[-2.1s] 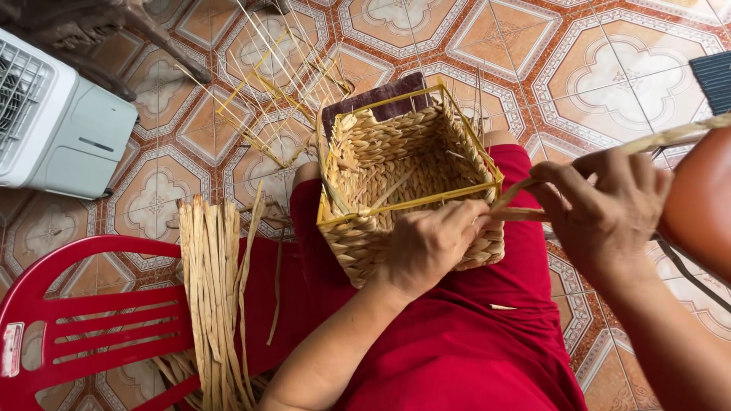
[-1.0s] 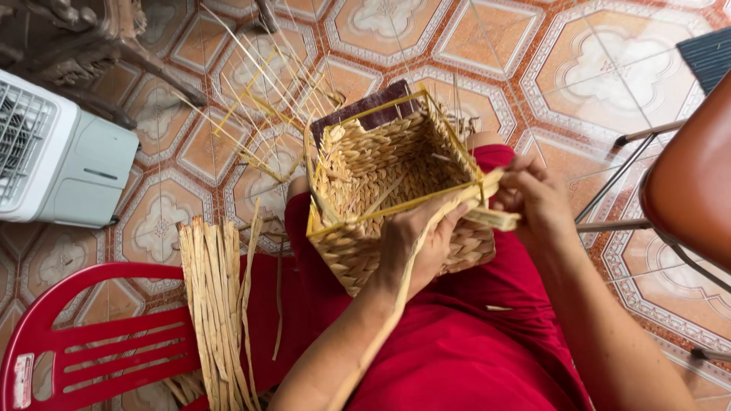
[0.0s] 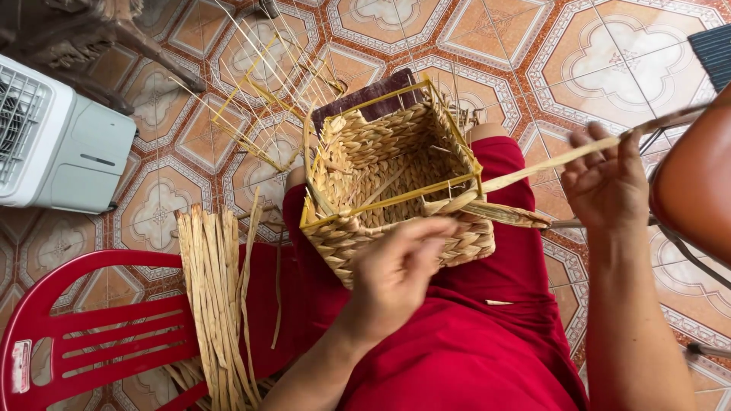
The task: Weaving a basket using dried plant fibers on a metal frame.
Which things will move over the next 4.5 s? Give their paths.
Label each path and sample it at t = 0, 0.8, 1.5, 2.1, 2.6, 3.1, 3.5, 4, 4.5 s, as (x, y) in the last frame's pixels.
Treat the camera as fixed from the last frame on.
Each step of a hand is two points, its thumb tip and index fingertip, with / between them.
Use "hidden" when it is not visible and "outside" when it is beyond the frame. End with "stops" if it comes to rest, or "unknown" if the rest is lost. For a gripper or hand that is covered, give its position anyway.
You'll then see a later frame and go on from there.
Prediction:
woven basket on yellow metal frame: (395, 183) (407, 177) (411, 217) (389, 184) (348, 187) (334, 195) (348, 195) (326, 206) (336, 198)
long dried fiber strand: (571, 156) (456, 205) (347, 250) stops
left hand: (424, 237)/(431, 223) (503, 198)/(481, 186) (283, 194)/(265, 182) (319, 199)/(312, 189) (313, 200)/(308, 190) (331, 190)/(330, 187) (323, 184)/(334, 178) (317, 188)/(313, 173) (237, 273)/(226, 276)
right hand: (628, 133)/(584, 136) (491, 166)/(487, 156) (562, 149)/(530, 140) (574, 147)/(560, 144) (341, 201)/(329, 185) (336, 204)/(328, 190) (361, 193)/(367, 191) (374, 182)/(378, 184) (379, 184)/(384, 187)

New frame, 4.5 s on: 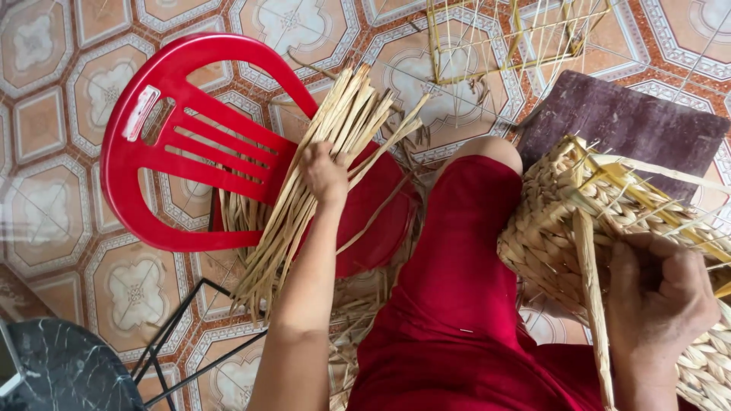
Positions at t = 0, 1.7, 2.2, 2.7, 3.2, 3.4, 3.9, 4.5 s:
woven basket on yellow metal frame: (628, 257) (632, 267) (591, 250) (590, 255) (595, 257) (602, 258) (665, 277) (670, 276)
flat dried fiber strand: hidden hidden (558, 183) outside (573, 180) (587, 186) (623, 213) (608, 221)
left hand: (344, 152)/(333, 147) (551, 190)/(559, 188) (522, 161)/(535, 173) (517, 161)/(529, 172) (543, 174)/(563, 173) (564, 177)/(582, 173) (590, 200)/(604, 192) (569, 197)/(577, 196)

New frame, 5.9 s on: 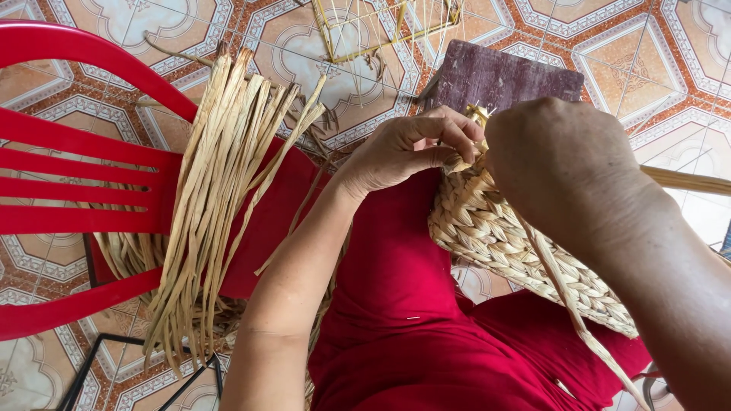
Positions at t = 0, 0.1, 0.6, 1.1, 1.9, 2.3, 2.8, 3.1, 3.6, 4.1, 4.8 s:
woven basket on yellow metal frame: (543, 231) (543, 230) (543, 230) (544, 230) (595, 242) (614, 249) (605, 242) (608, 244) (610, 248) stops
long dried fiber strand: (571, 308) (571, 308) (571, 308) (571, 308) (571, 308) (571, 308) (571, 308) (571, 308) (655, 248) (681, 244) (660, 271)
flat dried fiber strand: (674, 179) (676, 179) (651, 139) (504, 169) outside outside outside (726, 318) outside stops
left hand: (459, 165)/(471, 160) (458, 165)/(469, 159) (457, 165)/(470, 158) (481, 167)/(492, 161) (507, 178)/(519, 168) (515, 171)/(526, 166) (512, 169)/(520, 170) (535, 177)/(549, 172) (528, 198)/(529, 192) (533, 182)/(531, 182) (545, 178)/(543, 171)
right hand: (508, 141)/(532, 169) (512, 142)/(532, 170) (491, 157)/(522, 163) (501, 173)/(530, 175) (555, 203)/(562, 191) (535, 197)/(534, 191) (567, 220)/(595, 200) (541, 206)/(561, 199) (591, 228)/(586, 209) (553, 216)/(558, 209) (600, 243)/(609, 229)

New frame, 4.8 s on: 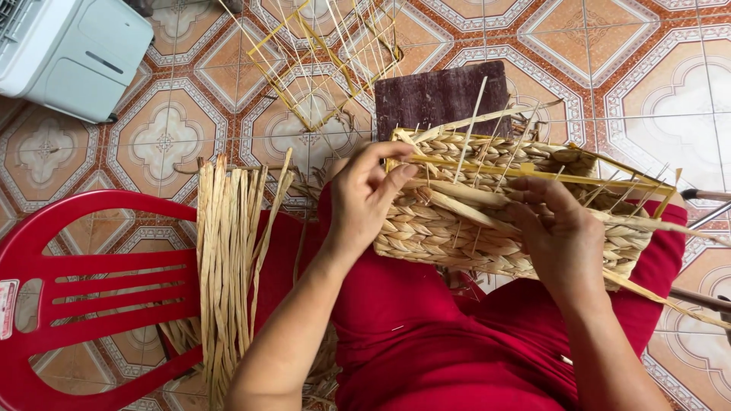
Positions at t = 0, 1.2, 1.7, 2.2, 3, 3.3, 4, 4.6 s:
long dried fiber strand: (571, 213) (507, 265) (505, 277) (500, 295) (470, 112) (602, 124) (559, 204) (544, 258)
flat dried fiber strand: (605, 276) (574, 104) (567, 211) (618, 237) (618, 237) (589, 258) (545, 238) (593, 186)
left hand: (414, 171)/(418, 165) (441, 172)/(441, 169) (461, 184)/(465, 177) (454, 183)/(459, 155) (450, 177)/(455, 170) (461, 188)/(461, 184) (459, 173)/(461, 169) (488, 197)/(480, 189)
right hand: (514, 206)/(517, 190) (482, 184)/(472, 181) (522, 208)/(531, 189) (486, 272)/(468, 250) (475, 192)/(478, 179) (516, 204)/(516, 174) (549, 217)/(564, 206) (545, 211)/(539, 195)

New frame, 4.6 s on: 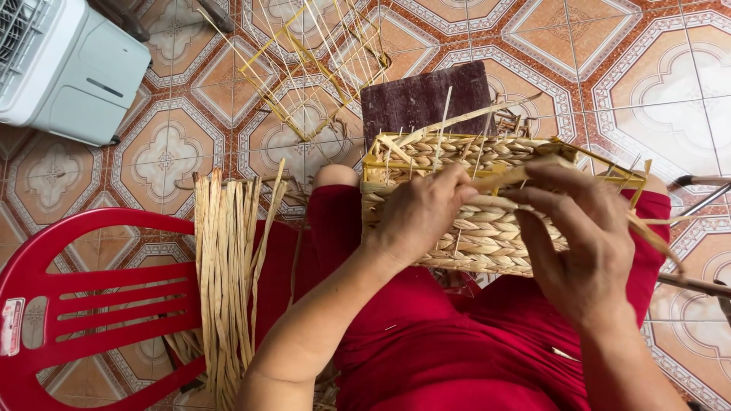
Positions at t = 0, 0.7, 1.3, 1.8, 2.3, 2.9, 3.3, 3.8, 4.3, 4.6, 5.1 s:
long dried fiber strand: (537, 211) (537, 211) (537, 211) (537, 211) (529, 202) (482, 189) (470, 137) (540, 175) (542, 176) (559, 175) (568, 193)
flat dried fiber strand: (571, 177) (547, 264) (599, 150) (560, 205) (572, 264) (572, 264) (572, 264) (572, 264) (572, 264) (572, 264) (528, 239)
left hand: (472, 195)/(464, 187) (465, 178)/(460, 179) (467, 188)/(466, 189) (451, 174)/(461, 168) (481, 220)/(479, 190) (475, 193)/(469, 187) (477, 189)/(477, 181) (480, 178)/(472, 174) (381, 180)/(369, 166) (370, 187)/(362, 160) (458, 205)/(482, 190)
right hand: (520, 205)/(513, 190) (498, 225)/(482, 187) (603, 208)/(623, 144) (554, 214)/(579, 204) (538, 198)/(544, 188) (512, 189)/(513, 178) (504, 177)/(518, 172) (548, 182)/(562, 170) (558, 179)/(563, 173) (588, 199)/(588, 195) (558, 242)/(553, 223)

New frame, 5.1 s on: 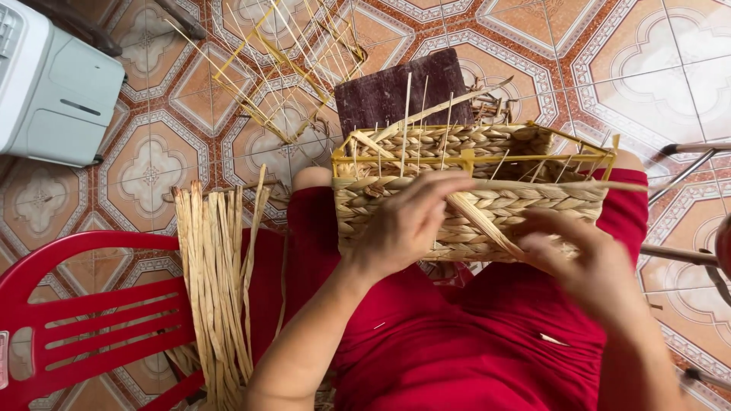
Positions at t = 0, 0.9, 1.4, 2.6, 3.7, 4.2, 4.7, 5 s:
woven basket on yellow metal frame: (471, 192) (472, 194) (470, 190) (465, 195) (488, 194) (476, 200) (462, 208) (462, 208)
long dried fiber strand: (548, 185) (548, 224) (547, 245) (564, 172) (538, 200) hidden hidden hidden
flat dried fiber strand: (503, 240) (570, 158) (582, 210) (588, 242) (588, 242) hidden hidden hidden
pair of dried fiber strands: hidden (254, 245) (254, 245) (254, 245) (254, 245) (266, 256) (259, 251) (266, 281)
left hand: (439, 203)/(461, 187) (478, 178)/(481, 177) (493, 189)/(508, 179) (499, 179)/(498, 183) (483, 197)/(483, 167) (271, 253)/(252, 253) (261, 258)/(261, 258) (264, 298)/(264, 295)
right hand: (545, 233)/(540, 214) (493, 207)/(495, 192) (555, 217)/(573, 202) (517, 202)/(515, 190) (609, 205)/(608, 210) unknown

